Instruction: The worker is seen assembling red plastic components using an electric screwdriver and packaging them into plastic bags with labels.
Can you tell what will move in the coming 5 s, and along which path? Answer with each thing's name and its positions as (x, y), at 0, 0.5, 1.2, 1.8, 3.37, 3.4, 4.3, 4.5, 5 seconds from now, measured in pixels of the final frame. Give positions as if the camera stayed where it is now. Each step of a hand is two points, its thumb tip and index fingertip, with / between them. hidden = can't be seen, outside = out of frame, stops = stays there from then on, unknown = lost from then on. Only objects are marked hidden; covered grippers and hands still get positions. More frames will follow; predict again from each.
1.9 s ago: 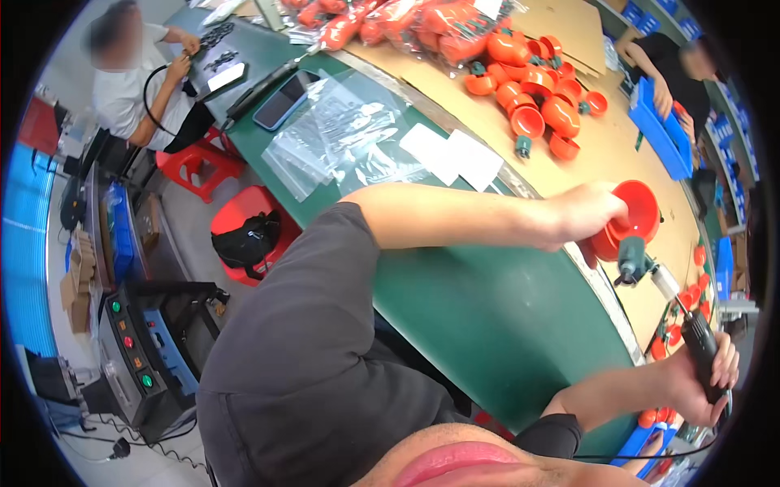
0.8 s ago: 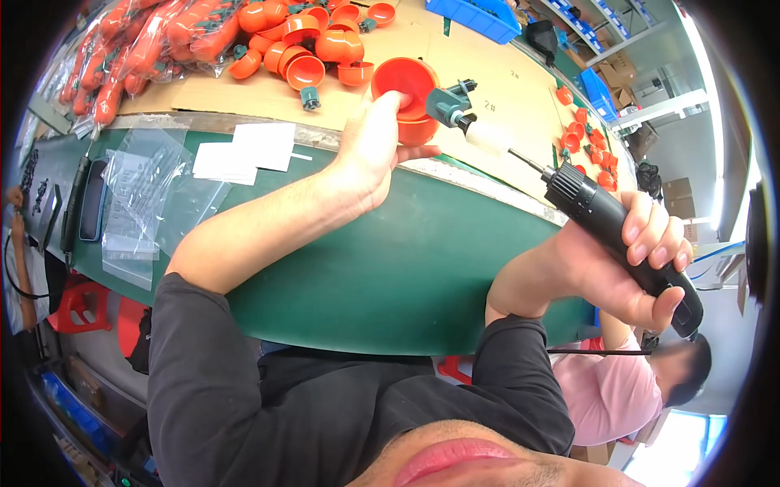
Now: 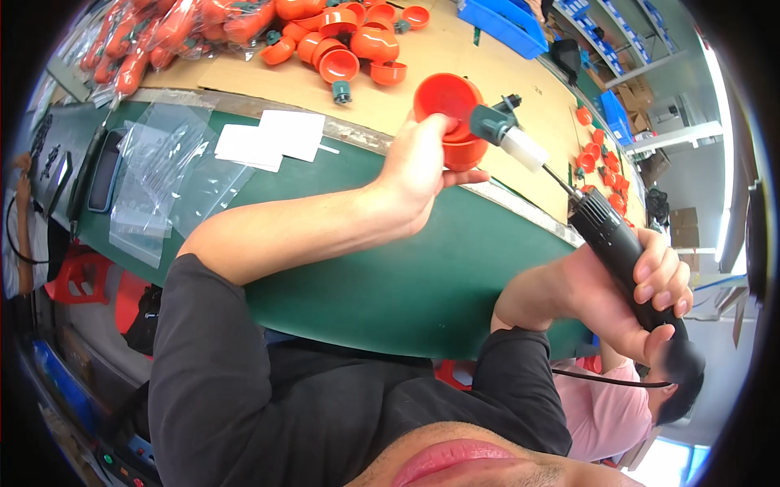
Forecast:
black electric screwdriver: (613, 241) (650, 225) (529, 152) (557, 189) stops
stacked pair of red cups with green valves: (451, 118) outside hidden hidden hidden hidden hidden hidden hidden
clear plastic bag: (195, 183) (195, 183) (195, 183) (195, 183) (228, 181) (268, 226) (382, 224) (379, 220) (407, 245)
left hand: (448, 111)/(467, 117) (346, 8)/outside outside outside (255, 194)/(255, 200) (294, 205)/(291, 208) (414, 210)/(401, 217) (416, 211)/(404, 219) (422, 227)/(409, 238)
right hand: (665, 350)/(680, 309) (695, 268)/(687, 257) (555, 151)/(540, 151) (421, 111)/(424, 83) (314, 204)/(325, 204) (320, 219)/(326, 218) (417, 228)/(415, 235) (409, 241)/(414, 239) (438, 255)/(429, 264)

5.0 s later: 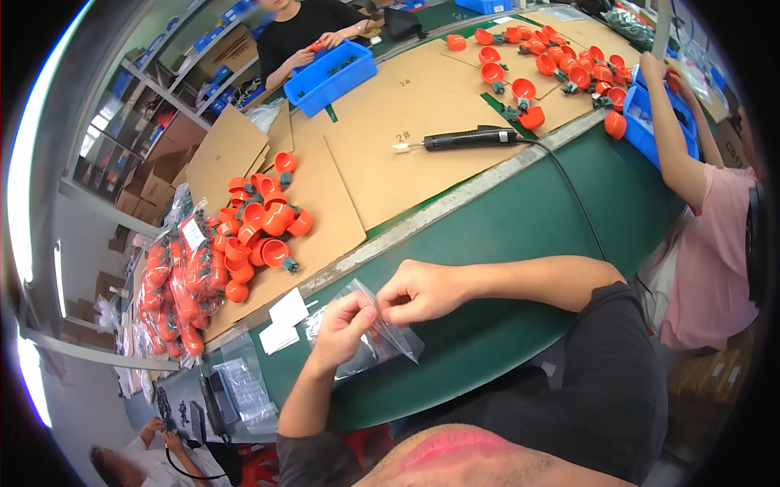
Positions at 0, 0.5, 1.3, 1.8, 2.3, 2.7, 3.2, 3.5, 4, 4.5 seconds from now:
clear plastic bag: (366, 330) (366, 333) (361, 311) (353, 326) (347, 181) (341, 175) (334, 189) (323, 174) (423, 134) (450, 222)
left hand: (372, 307)/(374, 320) (369, 311)/(370, 323) (344, 301)/(342, 322) (356, 286)/(345, 291) (444, 235)/(425, 229) (428, 206)/(414, 207) (395, 228)/(383, 235) (347, 212)/(337, 220) (432, 275)/(392, 232) (127, 316)/(130, 304)
right hand: (386, 319)/(397, 325) (385, 316)/(395, 313) (394, 263)/(410, 268) (413, 316)/(412, 313) (388, 188)/(377, 172) (418, 170)/(394, 151) (336, 137)/(331, 123) (327, 111)/(313, 121) (370, 72)/(354, 70) (381, 154)/(356, 143)

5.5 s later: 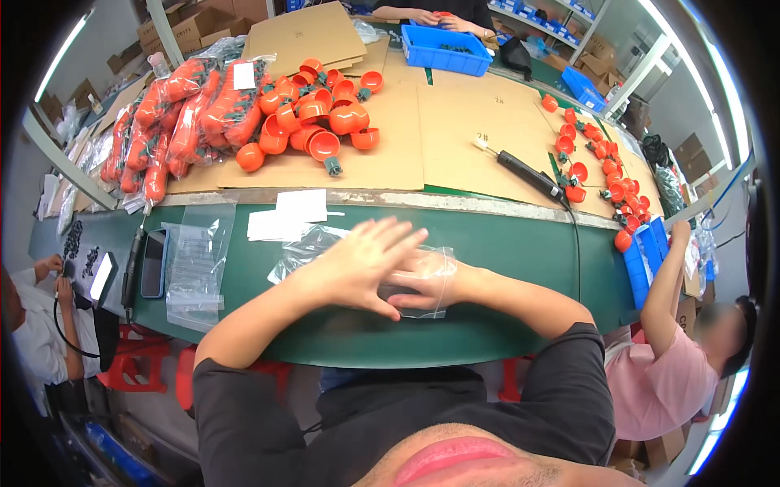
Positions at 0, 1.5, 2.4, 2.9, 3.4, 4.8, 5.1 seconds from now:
clear plastic bag: (360, 270) (370, 236) (348, 231) (343, 195) (429, 92) (360, 208) (360, 206)
red cup with green valve: (364, 139) (427, 149) (376, 236) (353, 197) (443, 87) (287, 211) (286, 211)
red cup with green valve: (355, 118) (355, 118) (355, 118) (355, 118) (355, 118) (355, 118) (370, 118)
left hand: (395, 305)/(422, 229) (361, 251)/(376, 190) (374, 265)/(387, 200) (393, 255)/(383, 196) (410, 158)/(413, 150) (272, 196)/(291, 192) (271, 195)/(290, 192)
right hand: (396, 303)/(375, 276) (423, 160)/(429, 144) (384, 225)/(374, 234) (361, 198)/(346, 184) (408, 114)/(412, 98) (379, 134)/(384, 104) (369, 133)/(379, 115)

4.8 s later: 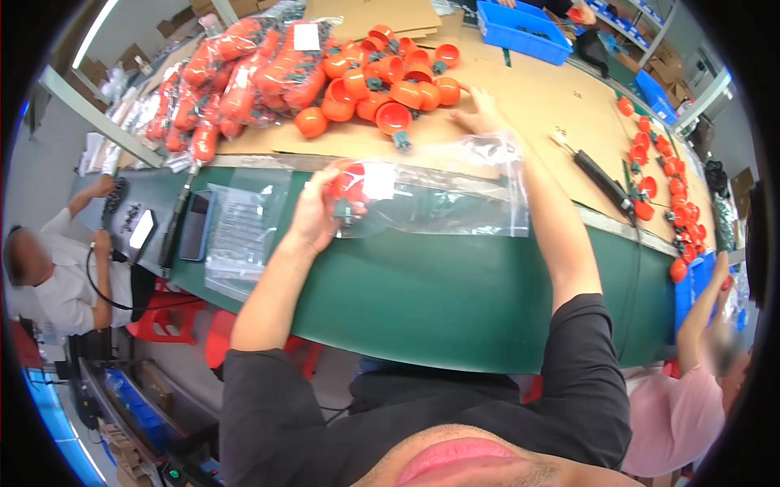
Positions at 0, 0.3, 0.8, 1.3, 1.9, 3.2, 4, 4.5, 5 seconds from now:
clear plastic bag: (429, 192) (429, 191) (407, 187) (409, 207) (405, 207) (417, 207) (428, 233) (423, 222) (470, 218)
red cup with green valve: (349, 186) (341, 188) (319, 184) (317, 191) (314, 188) (323, 194) (339, 206) (330, 200) (387, 179)
red cup with green valve: (446, 91) (446, 95) (486, 120) (498, 127) (499, 126) (601, 117) (542, 204) (556, 203) (598, 191)
left hand: (332, 168)/(354, 166) (331, 168)/(353, 165) (317, 167)/(342, 164) (328, 172)/(342, 169) (328, 172)/(340, 167) (324, 170)/(337, 161) (352, 187)/(353, 167) (347, 180)/(348, 158) (412, 170)/(399, 144)
right hand: (453, 114)/(459, 83) (442, 111)/(454, 93) (465, 145)/(477, 120) (485, 145)/(489, 135) (486, 144)/(490, 135) (600, 114)/(591, 114) (528, 226)/(532, 217) (531, 223)/(534, 214) (578, 202)/(571, 196)

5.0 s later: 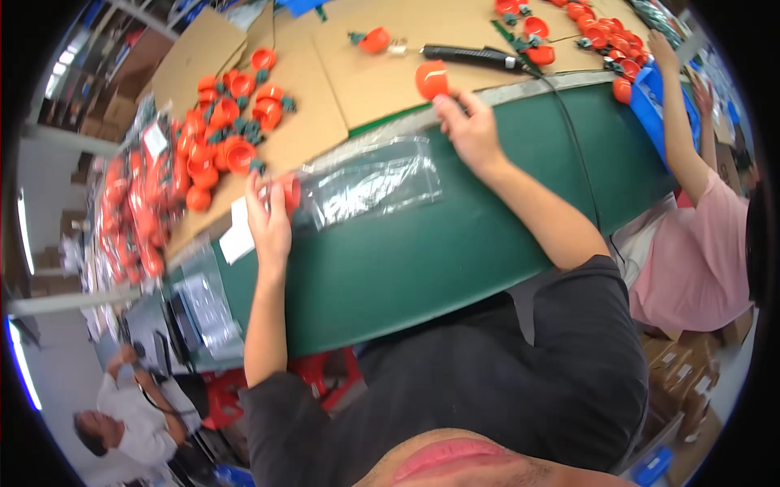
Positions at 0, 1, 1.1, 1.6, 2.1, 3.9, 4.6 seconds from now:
clear plastic bag: (356, 183) (337, 187) (337, 193) (325, 208) (306, 209) (338, 208) (361, 208)
red cup with green valve: (433, 80) (396, 182) (395, 189) (360, 194) (327, 200) (318, 188) (310, 193)
left hand: (276, 186)/(259, 172) (418, 189)/(381, 199) (418, 193)/(381, 199) (395, 203)/(382, 202) (378, 199)/(367, 199) (395, 232)/(390, 229) (294, 182)/(289, 165)
right hand: (435, 100)/(431, 98) (421, 205)/(421, 189) (417, 212)/(418, 194) (387, 218)/(381, 209) (372, 211)/(362, 205) (307, 209)/(305, 195) (312, 206)/(321, 213)

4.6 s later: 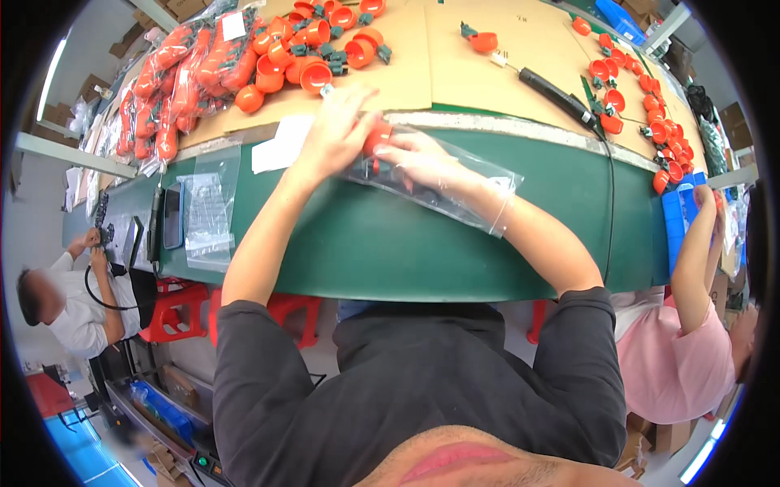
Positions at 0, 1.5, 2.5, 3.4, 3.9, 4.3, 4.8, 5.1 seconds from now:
clear plastic bag: (420, 173) (438, 164) (420, 164) (401, 158) (391, 157) (392, 164) (426, 165) (423, 167)
red cup with green valve: (377, 138) (378, 148) (382, 153) (377, 142) (369, 136) (372, 145) hidden hidden
red cup with green valve: (369, 40) (530, 128) (427, 168) (428, 162) (409, 155) (377, 149) hidden hidden
left hand: (375, 118)/(377, 101) (376, 131)/(381, 126) (379, 132)/(383, 125) (451, 225)/(437, 214) (457, 235)/(450, 228) (454, 210)/(444, 191) (400, 140)/(387, 136) (402, 143)/(390, 137)
right hand: (375, 150)/(375, 162) (568, 139)/(559, 132) (452, 205)/(445, 176) (437, 186)/(426, 172) (426, 160)/(421, 160) (393, 170)/(397, 166) (494, 57)/(502, 57) (482, 47)/(485, 41)

